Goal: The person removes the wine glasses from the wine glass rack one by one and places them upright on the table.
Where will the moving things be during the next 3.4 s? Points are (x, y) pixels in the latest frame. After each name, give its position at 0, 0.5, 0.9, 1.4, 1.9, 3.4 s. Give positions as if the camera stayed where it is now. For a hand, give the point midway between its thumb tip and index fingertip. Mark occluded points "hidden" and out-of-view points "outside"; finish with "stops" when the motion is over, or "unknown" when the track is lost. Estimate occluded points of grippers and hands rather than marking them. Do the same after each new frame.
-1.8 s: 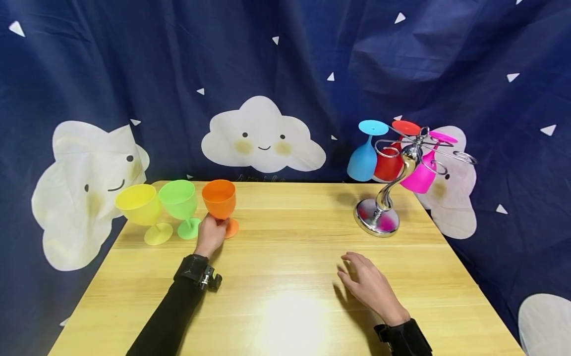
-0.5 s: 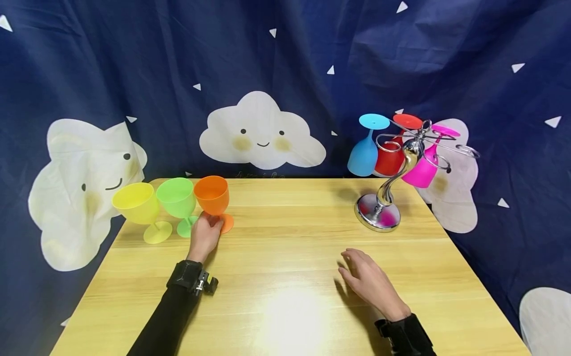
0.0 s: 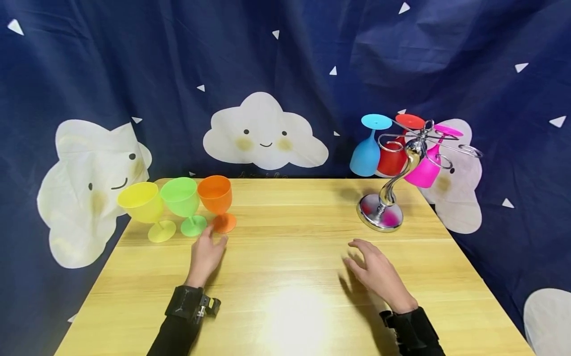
left hand: (219, 232) (240, 250) (255, 254) (264, 259) stops
right hand: (349, 252) (362, 212) (377, 154) (372, 120) (370, 126) (386, 117)

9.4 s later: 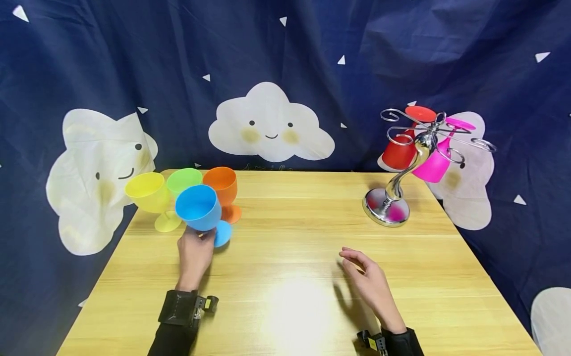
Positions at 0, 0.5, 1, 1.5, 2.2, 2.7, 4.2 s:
blue plastic wine glass: (202, 213) (170, 220) (156, 220) (149, 222) (139, 224) stops
left hand: (208, 228) (174, 235) (159, 237) (153, 237) (144, 239) (140, 244) (263, 247)
right hand: (342, 259) (351, 256) (350, 261) (352, 264) (352, 264) (352, 264) (381, 194)

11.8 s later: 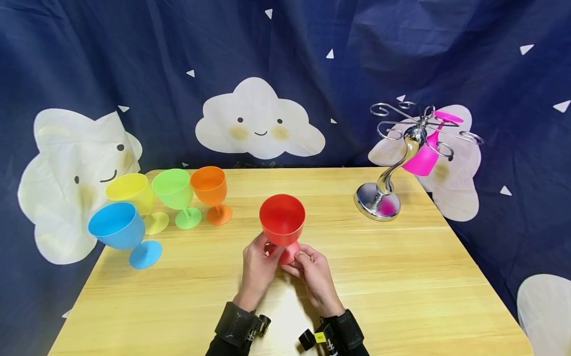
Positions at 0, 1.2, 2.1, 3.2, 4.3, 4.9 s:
red plastic wine glass: (283, 225) (239, 234) (176, 227) (166, 226) stops
left hand: (283, 239) (239, 243) (182, 242) (173, 246) (259, 274) (285, 255)
right hand: (292, 251) (328, 248) (365, 251) (370, 251) (447, 196) (484, 121)

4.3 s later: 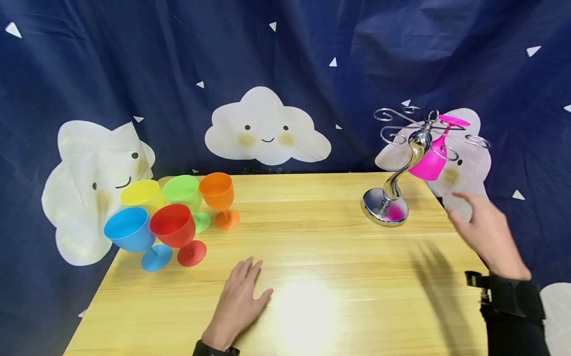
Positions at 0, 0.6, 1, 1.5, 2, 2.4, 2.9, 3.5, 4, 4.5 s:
pink plastic wine glass: (432, 159) (432, 159) (432, 159) (424, 157) (433, 163) (435, 163) (439, 160) (440, 154) (441, 148) (426, 150)
left hand: (264, 277) (289, 259) stops
right hand: (453, 200) (490, 123) (460, 117) (452, 122) (461, 124) (463, 124) (451, 120) (447, 116) (443, 108) (447, 114)

